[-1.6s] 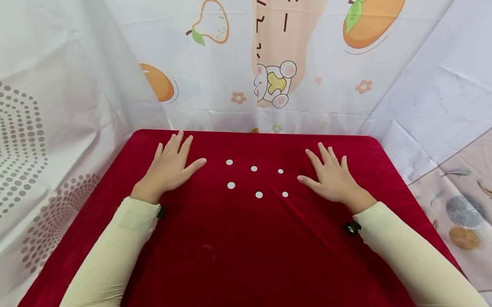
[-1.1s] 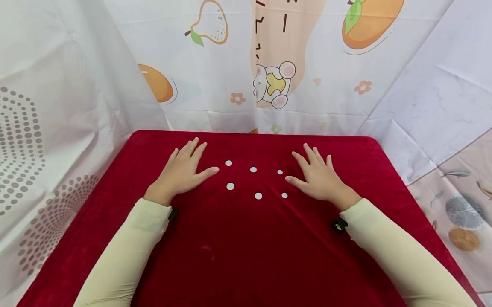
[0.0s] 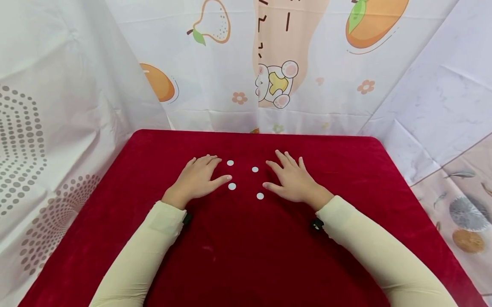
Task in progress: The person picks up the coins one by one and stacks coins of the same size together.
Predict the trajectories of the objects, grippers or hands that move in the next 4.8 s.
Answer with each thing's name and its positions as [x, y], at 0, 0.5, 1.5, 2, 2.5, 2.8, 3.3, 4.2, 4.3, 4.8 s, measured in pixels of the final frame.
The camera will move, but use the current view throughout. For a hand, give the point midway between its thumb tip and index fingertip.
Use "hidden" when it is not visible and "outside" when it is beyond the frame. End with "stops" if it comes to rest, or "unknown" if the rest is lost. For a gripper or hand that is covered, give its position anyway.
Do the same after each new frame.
left hand: [222, 169] [226, 177] [225, 188] [226, 190] [227, 190] [227, 190] [229, 191] [231, 186] [231, 188] [232, 190]
right hand: [263, 173] [256, 177] [239, 187] [234, 188] [234, 188] [234, 188] [234, 188] [238, 188] stops

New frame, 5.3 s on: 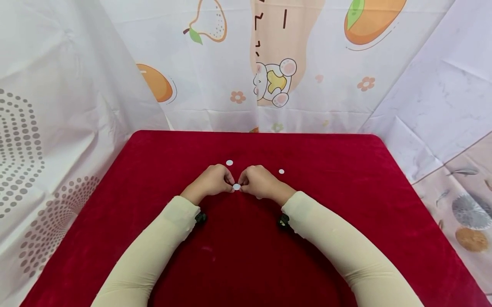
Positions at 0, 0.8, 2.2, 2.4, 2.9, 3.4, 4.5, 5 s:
large white coin: [237, 187] [238, 188] [250, 205] [252, 206] stops
left hand: [231, 190] [233, 191] [245, 209] [246, 210] [247, 211] [246, 212] [245, 208] [244, 185]
right hand: [237, 188] [238, 190] [251, 208] [253, 209] stops

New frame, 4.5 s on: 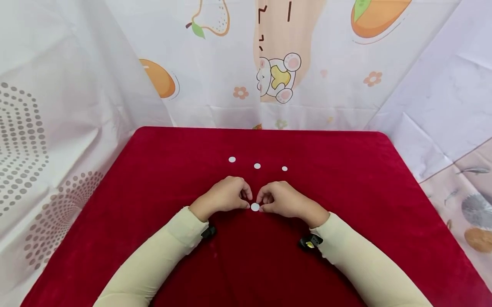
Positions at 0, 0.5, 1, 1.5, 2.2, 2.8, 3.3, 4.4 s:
left hand: [247, 205] [246, 182] [242, 164] [233, 150] [229, 157] [229, 159] [230, 162] [231, 164]

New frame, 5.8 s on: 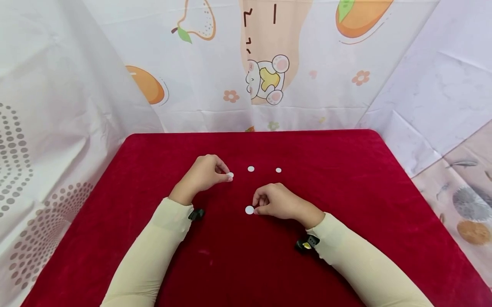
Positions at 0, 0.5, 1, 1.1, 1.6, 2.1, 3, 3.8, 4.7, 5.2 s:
large white coin: [230, 175] [238, 184] [245, 194] [245, 196] [246, 204] [247, 207] stops
left hand: [228, 178] [235, 187] [243, 199] [243, 200] [244, 208] [244, 212] stops

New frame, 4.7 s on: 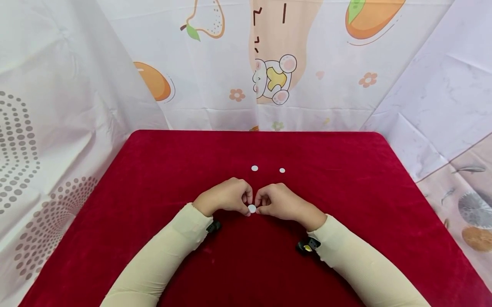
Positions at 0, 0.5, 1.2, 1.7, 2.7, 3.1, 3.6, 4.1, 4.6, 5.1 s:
left hand: [247, 212] [248, 212] [246, 211] [244, 210] [243, 210] [247, 207] [247, 196] [248, 193] [249, 195] [246, 205]
right hand: [255, 212] [256, 213] [254, 213] [255, 213] [255, 204] [256, 202] [258, 199] stops

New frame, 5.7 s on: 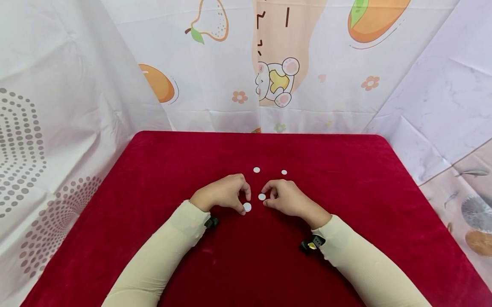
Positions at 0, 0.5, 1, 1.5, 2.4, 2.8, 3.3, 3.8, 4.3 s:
medium white coin: [262, 197] [261, 197] [260, 197] [262, 199] [268, 206] stops
right hand: [262, 200] [261, 200] [260, 200] [261, 202] [268, 211] stops

